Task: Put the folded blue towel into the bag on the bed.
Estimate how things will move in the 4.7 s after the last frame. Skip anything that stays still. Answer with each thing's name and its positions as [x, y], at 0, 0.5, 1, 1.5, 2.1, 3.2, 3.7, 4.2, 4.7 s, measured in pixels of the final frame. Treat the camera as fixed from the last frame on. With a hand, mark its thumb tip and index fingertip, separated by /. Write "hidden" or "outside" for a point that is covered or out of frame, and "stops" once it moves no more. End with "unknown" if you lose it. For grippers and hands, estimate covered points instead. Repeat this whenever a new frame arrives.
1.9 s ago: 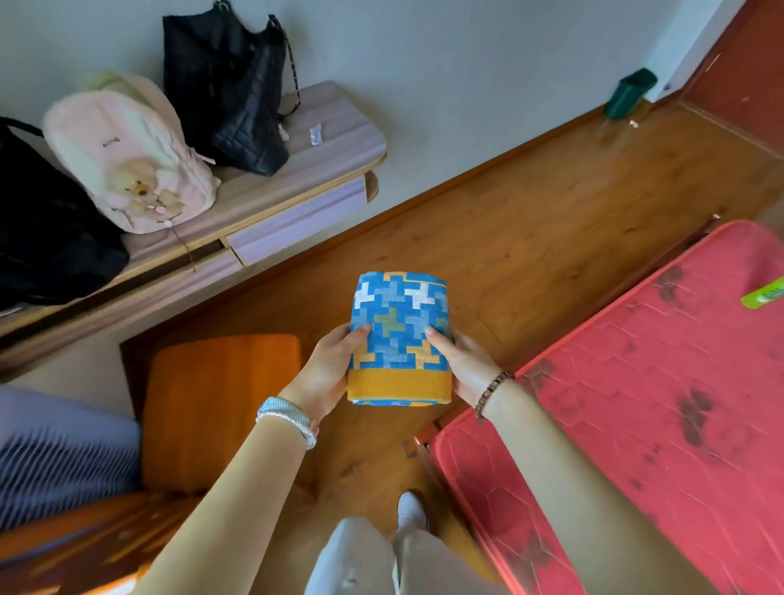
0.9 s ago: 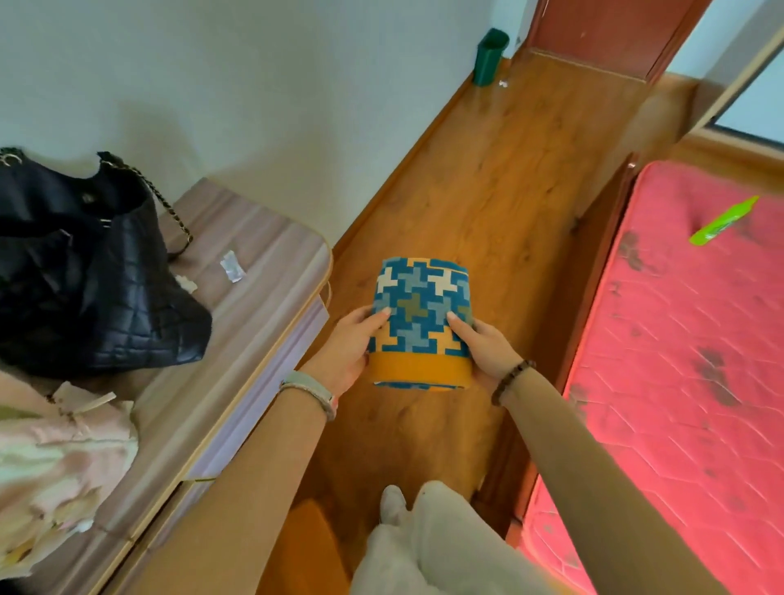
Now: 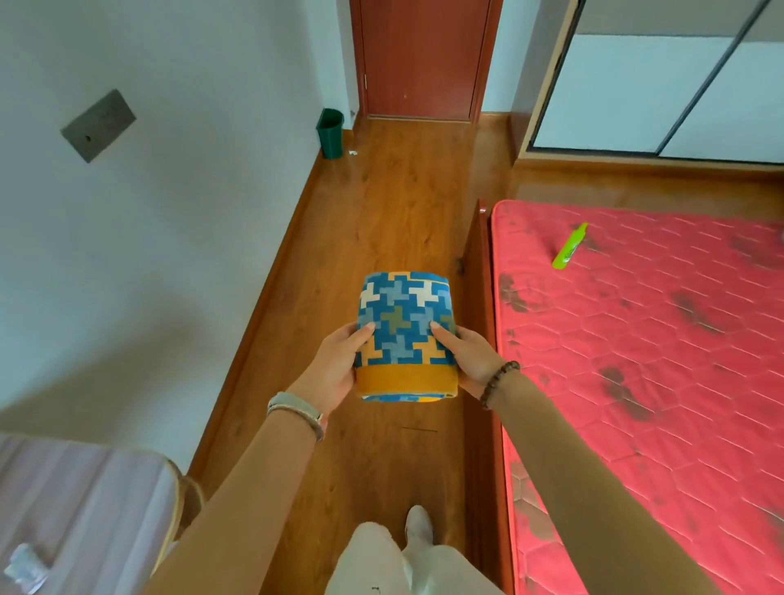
folded blue patterned towel with yellow border: [405, 336] [411, 259] [389, 191] [438, 146] [461, 94] [473, 55] [513, 33] [551, 28] [586, 28]
left hand: [373, 327]/[380, 324] [385, 243]/[393, 246] [368, 174]/[377, 178] [420, 129]/[428, 133] [445, 80]/[452, 84] [461, 41]/[466, 45] [505, 19]/[509, 23] [546, 16]/[549, 21] [585, 16]/[589, 21]
right hand: [430, 328]/[421, 330] [432, 253]/[424, 259] [409, 186]/[405, 195] [456, 144]/[452, 151] [477, 91]/[474, 96] [486, 51]/[483, 61] [527, 34]/[523, 37] [563, 30]/[560, 34] [596, 27]/[592, 35]

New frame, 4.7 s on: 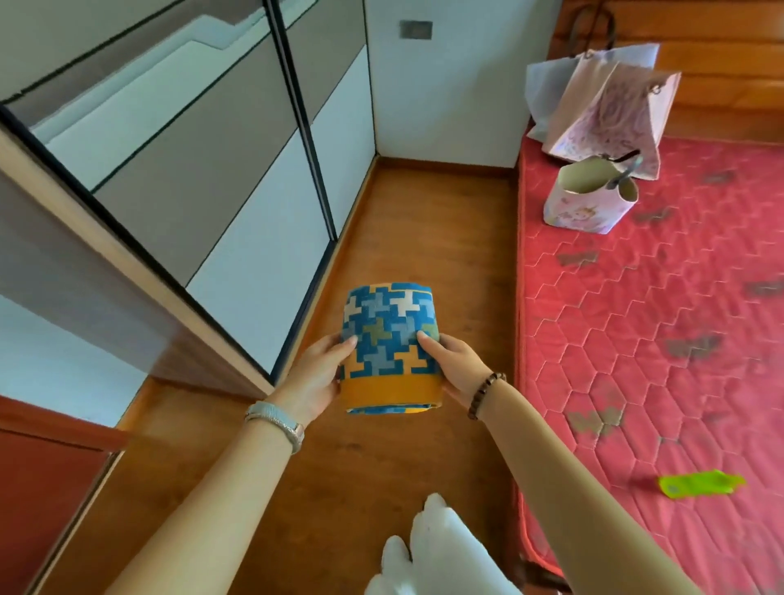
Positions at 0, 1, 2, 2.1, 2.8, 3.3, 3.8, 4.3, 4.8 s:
folded blue patterned towel with yellow border: [391, 348] [483, 198] [510, 123] [518, 119] [575, 94] [582, 95] [577, 116] [584, 147] [589, 165]
left hand: [356, 338]/[363, 330] [463, 182]/[464, 184] [497, 110]/[499, 115] [506, 106]/[508, 112] [566, 82]/[569, 85] [578, 84]/[581, 88] [578, 104]/[580, 113] [584, 135]/[582, 145] [581, 157]/[584, 162]
right hand: [416, 335]/[412, 341] [506, 196]/[498, 205] [528, 124]/[522, 135] [536, 122]/[530, 131] [590, 100]/[583, 107] [594, 103]/[588, 110] [588, 124]/[579, 131] [591, 155]/[586, 165] [590, 172]/[592, 180]

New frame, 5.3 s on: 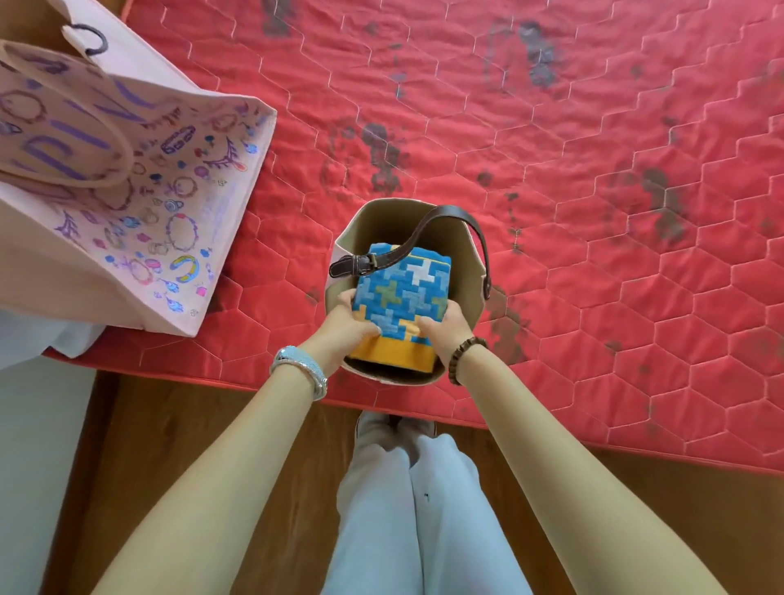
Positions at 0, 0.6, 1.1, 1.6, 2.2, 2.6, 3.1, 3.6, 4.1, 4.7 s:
left hand: [377, 332]/[365, 294] [378, 321]/[367, 282] [392, 303]/[399, 264] [389, 307]/[388, 298] [337, 289]/[363, 284] [214, 213]/[294, 192] unknown
right hand: [418, 318]/[433, 303] [421, 319]/[445, 288] [409, 308]/[412, 263] [404, 333]/[413, 307] [476, 298]/[452, 288] [684, 285]/[592, 241] unknown

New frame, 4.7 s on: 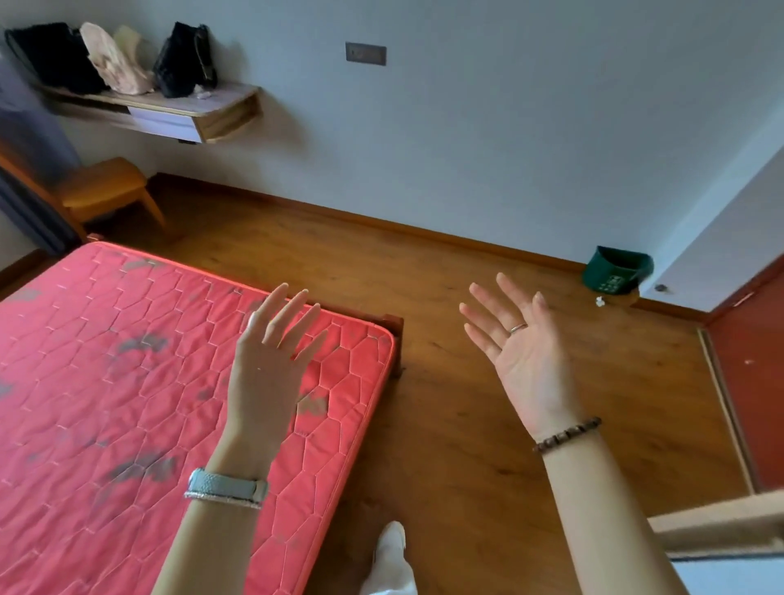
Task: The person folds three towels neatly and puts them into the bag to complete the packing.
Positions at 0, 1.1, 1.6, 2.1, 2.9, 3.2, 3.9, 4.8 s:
left hand: [269, 305]/[286, 286] [388, 177]/[403, 172] [436, 153]/[443, 147] [413, 130]/[417, 128] [343, 93]/[340, 91] [318, 65]/[312, 63] [251, 60]/[240, 57] [141, 56]/[131, 55]
right hand: [533, 290]/[492, 274] [568, 179]/[541, 176] [579, 145]/[552, 148] [533, 118]/[511, 124] [426, 51]/[410, 59] [394, 32]/[376, 42] [299, 25]/[284, 33] [192, 16]/[176, 27]

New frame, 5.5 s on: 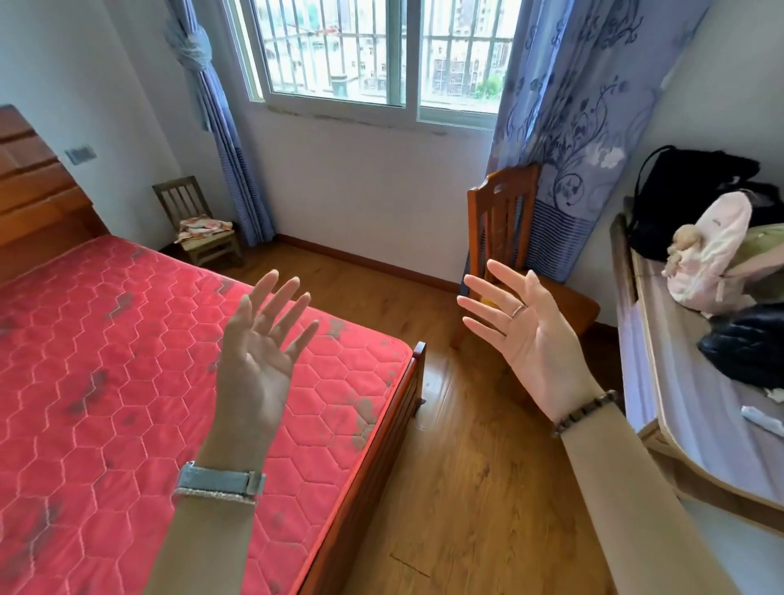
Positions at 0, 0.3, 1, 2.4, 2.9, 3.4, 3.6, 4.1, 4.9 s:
left hand: [247, 295]/[275, 272] [249, 226]/[276, 213] [267, 119]/[286, 116] [336, 89]/[335, 87] [323, 102]/[321, 102] [303, 104]/[299, 107] [296, 107]/[292, 110] [256, 108]/[255, 112] [195, 110]/[197, 113]
right hand: [524, 273]/[487, 257] [497, 216]/[465, 208] [447, 109]/[423, 112] [436, 70]/[421, 74] [403, 74]/[389, 80] [363, 78]/[350, 85] [349, 82]/[337, 88] [307, 86]/[296, 92] [249, 93]/[241, 100]

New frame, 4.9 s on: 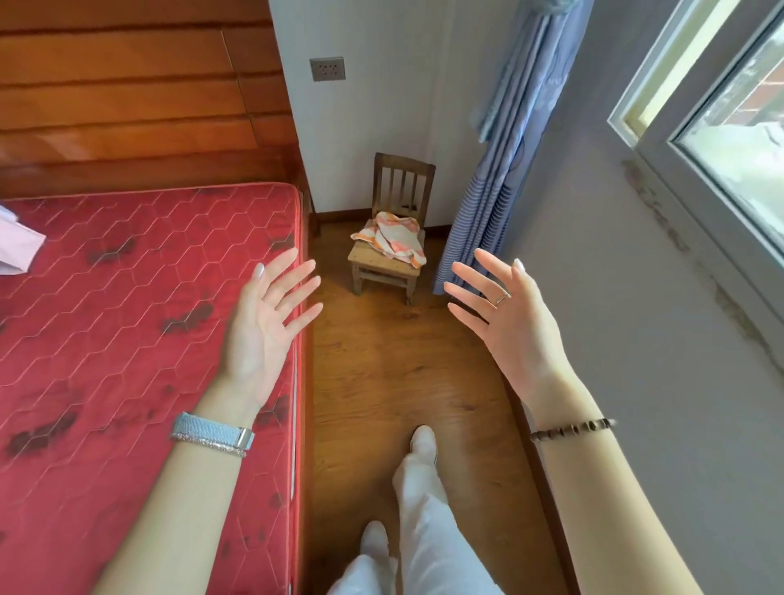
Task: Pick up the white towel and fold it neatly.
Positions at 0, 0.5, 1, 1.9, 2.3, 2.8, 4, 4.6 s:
white towel with orange stripes: [392, 238] [392, 238] [392, 238] [392, 238] [392, 238] [391, 236] [354, 164] [198, 161]
left hand: [263, 266]/[298, 251] [295, 161]/[314, 155] [305, 129]/[317, 127] [332, 168]/[339, 170] [355, 203]/[359, 204] [385, 235]/[385, 236] [323, 125]/[326, 124] [149, 121]/[157, 132]
right hand: [508, 260]/[475, 250] [486, 141]/[459, 143] [457, 121]/[438, 124] [419, 161]/[411, 162] [414, 197]/[412, 199] [404, 253]/[409, 246] [343, 116]/[340, 112] [180, 114]/[175, 116]

